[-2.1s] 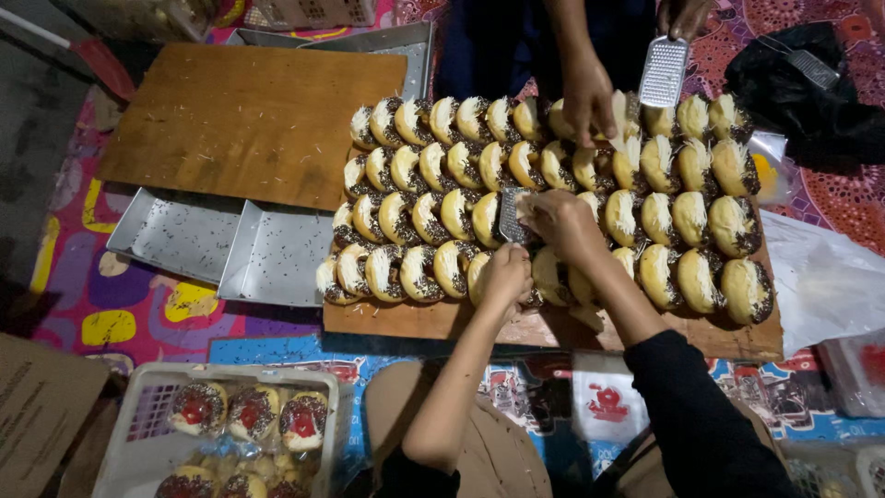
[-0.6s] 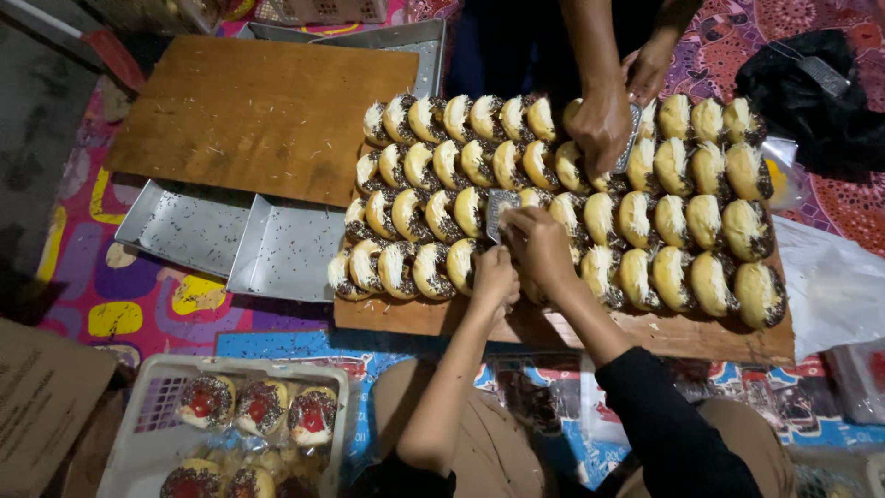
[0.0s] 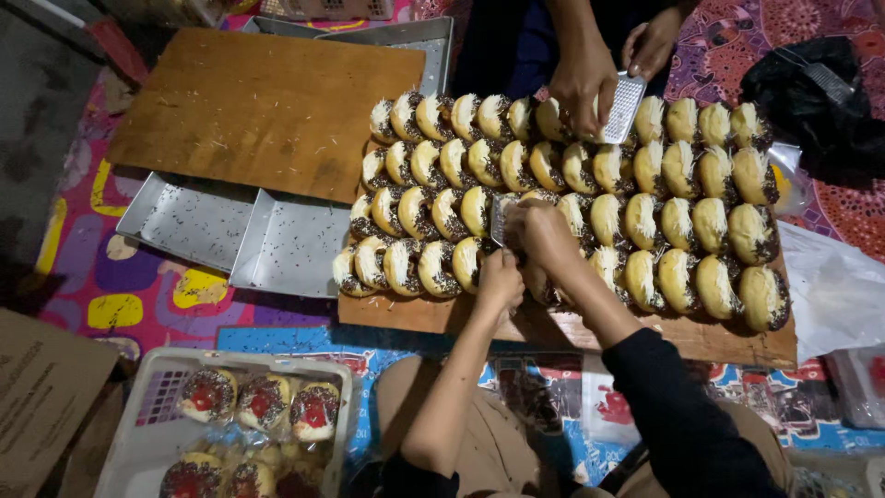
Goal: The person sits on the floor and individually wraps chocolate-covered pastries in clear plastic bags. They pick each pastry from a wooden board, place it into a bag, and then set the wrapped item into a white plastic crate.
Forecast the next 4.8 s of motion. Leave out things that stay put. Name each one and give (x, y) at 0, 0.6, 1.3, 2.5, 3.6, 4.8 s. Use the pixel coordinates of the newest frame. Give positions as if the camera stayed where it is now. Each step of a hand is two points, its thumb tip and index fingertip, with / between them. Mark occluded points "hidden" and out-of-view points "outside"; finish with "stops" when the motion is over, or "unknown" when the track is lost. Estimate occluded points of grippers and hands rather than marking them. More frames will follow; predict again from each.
small metal grater: (502, 219) (500, 225) (473, 234) (471, 223) (452, 212) (425, 210)
left hand: (513, 254)/(518, 263) (513, 256)/(518, 267) (481, 270)/(491, 283) (485, 250)/(494, 264) (460, 247)/(464, 255) (434, 243)/(439, 248)
right hand: (519, 221)/(510, 212) (520, 228)/(507, 214) (530, 213)/(524, 204) (493, 219)/(480, 207) (470, 237)/(450, 215) (445, 229)/(425, 214)

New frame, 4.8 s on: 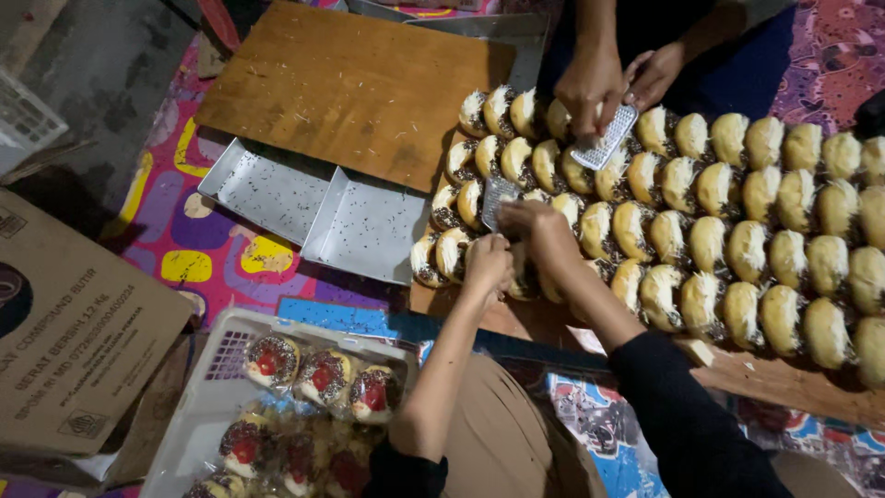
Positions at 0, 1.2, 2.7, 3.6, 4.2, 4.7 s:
small metal grater: (498, 203) (445, 233) (460, 212) (460, 209) (450, 203) (375, 205)
left hand: (502, 238)/(508, 243) (449, 269)/(458, 281) (470, 243)/(473, 254) (465, 245)/(469, 256) (450, 246)/(456, 254) (374, 230)/(373, 233)
right hand: (520, 226)/(502, 208) (510, 192)/(508, 181) (489, 201)/(466, 195) (487, 203)/(467, 194) (468, 177)/(460, 172) (494, 167)/(486, 157)

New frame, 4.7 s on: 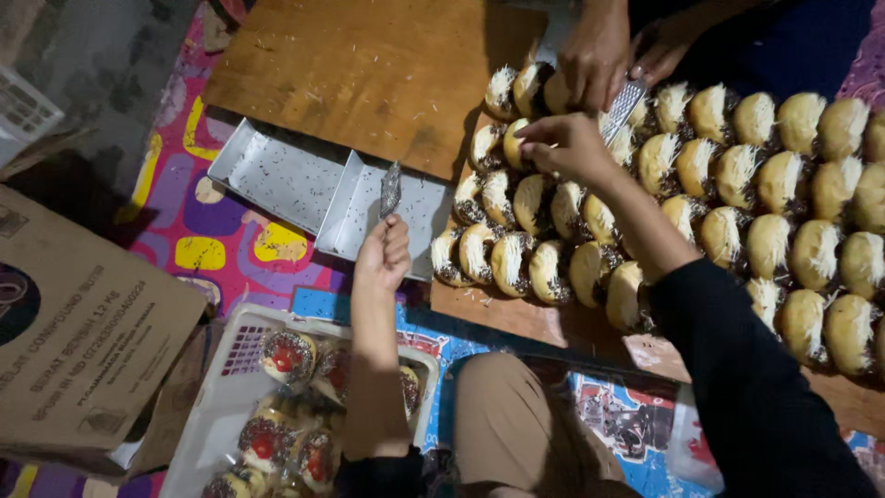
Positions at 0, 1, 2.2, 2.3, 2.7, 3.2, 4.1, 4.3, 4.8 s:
small metal grater: (391, 190) (480, 359) (516, 189) (519, 187) (516, 195) (537, 272) (455, 187) (451, 192) (425, 236)
small block of cheese: hidden (728, 370) (532, 175) (535, 175) (532, 177) (543, 150) (470, 176) (469, 173) (468, 163)
left hand: (390, 217)/(389, 221) (474, 419)/(478, 439) (526, 225)/(532, 235) (527, 224)/(534, 237) (527, 227)/(535, 238) (536, 320)/(543, 337) (458, 220)/(461, 230) (457, 222)/(458, 237) (421, 272)/(426, 288)
right hand: (529, 151)/(520, 138) (752, 407)/(789, 399) (531, 188)/(533, 150) (541, 190)/(535, 158) (541, 192)/(533, 158) (539, 170)/(548, 155) (466, 204)/(455, 169) (454, 188)/(450, 163) (450, 175)/(458, 165)

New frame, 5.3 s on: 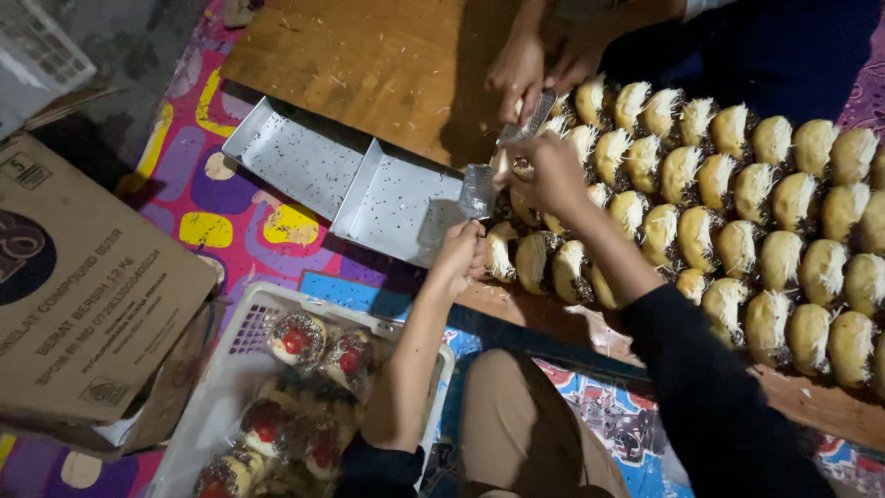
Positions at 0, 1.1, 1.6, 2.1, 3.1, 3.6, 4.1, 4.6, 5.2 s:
small metal grater: (477, 191) (476, 306) outside outside outside stops
small block of cheese: (501, 166) (653, 212) outside outside hidden hidden hidden hidden hidden
left hand: (477, 223)/(482, 233) (445, 346)/(451, 360) outside outside outside outside (700, 442)/(705, 431) (624, 437)/(639, 426) (678, 454)/(722, 452)
right hand: (500, 181)/(503, 156) (652, 237)/(672, 204) outside outside (723, 463)/(725, 466) outside outside outside outside

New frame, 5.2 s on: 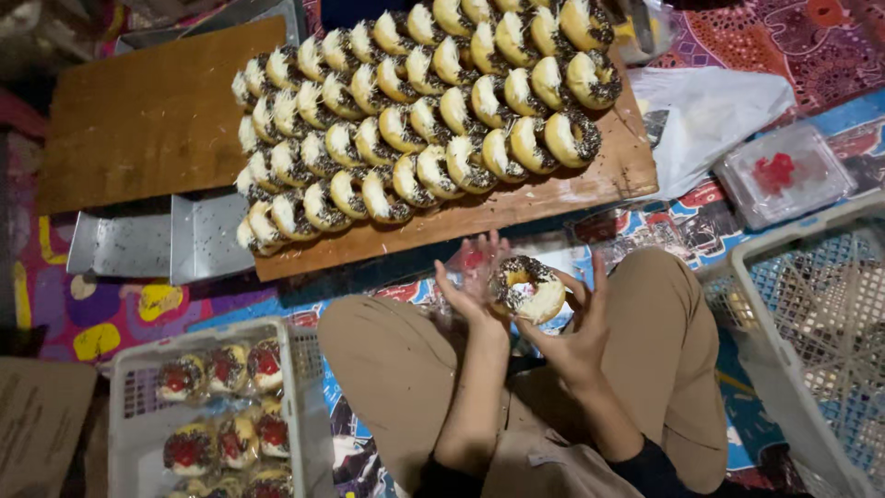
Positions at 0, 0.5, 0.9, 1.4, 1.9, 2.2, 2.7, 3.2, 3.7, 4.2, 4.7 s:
chocolate and cheese donut: (530, 289) (507, 294) (488, 285) (461, 287) (523, 374) (515, 390) (513, 391) (432, 312) (444, 344) (431, 379) (398, 343)
clear plastic bag with red logo: (476, 263) (448, 282) (440, 284) (439, 294) (510, 379) (497, 397) (504, 395) (420, 312) (435, 344) (420, 370) (403, 347)
left hand: (436, 263)/(466, 244) (435, 269)/(449, 247) (480, 290)/(515, 243) (456, 284)/(491, 242) (524, 326)/(529, 323) (509, 334)/(532, 334) (508, 352)/(517, 354) (428, 327)/(413, 294) (421, 323)/(435, 312) (395, 330)/(411, 339) (372, 366)/(371, 371)
right hand: (515, 320)/(597, 254) (506, 326)/(583, 266) (498, 310)/(596, 248) (499, 336)/(506, 289) (512, 306)/(508, 282) (520, 339)/(502, 315) (527, 359)/(512, 339) (494, 338)/(484, 278) (461, 366)/(465, 286) (455, 331)/(456, 331) (451, 345)/(455, 342)

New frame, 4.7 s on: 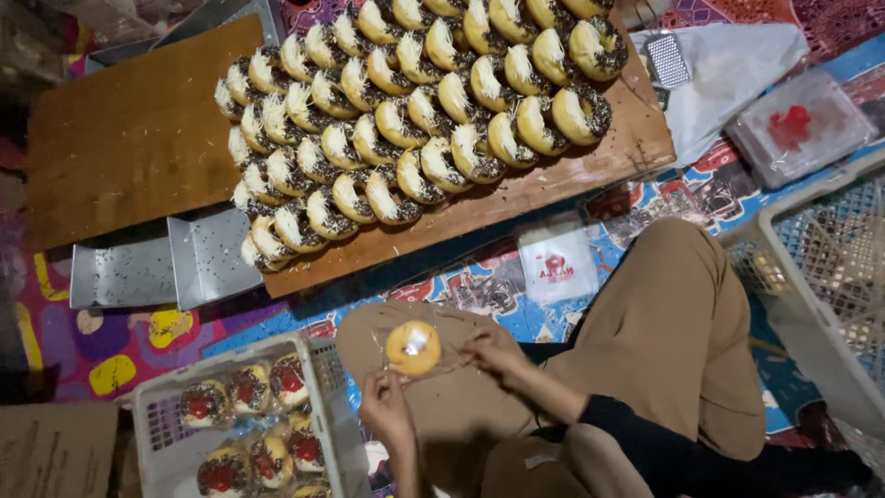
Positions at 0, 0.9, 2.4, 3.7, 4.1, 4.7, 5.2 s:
chocolate and cheese donut: (413, 347) (482, 251) stops
chocolate and cheese donut: (581, 113) (581, 113) (605, 135) (540, 288) (506, 304) (512, 293) (555, 384)
clear plastic bag with red logo: (419, 351) (483, 254) stops
clear plastic bag with red logo: (557, 264) (564, 258) (465, 263) (462, 305) (469, 325) (496, 316) (546, 416)
left hand: (389, 371)/(388, 376) (530, 281)/(510, 265) (433, 261)/(446, 255) (450, 283)/(448, 247) (455, 300)/(458, 235) (489, 271)/(505, 265) (539, 340)/(543, 345)
right hand: (466, 340)/(469, 336) (559, 248)/(563, 247) (595, 159)/(665, 73) (542, 311)/(606, 233) (514, 339)/(561, 250) (546, 329)/(540, 322) (546, 352)/(517, 326)

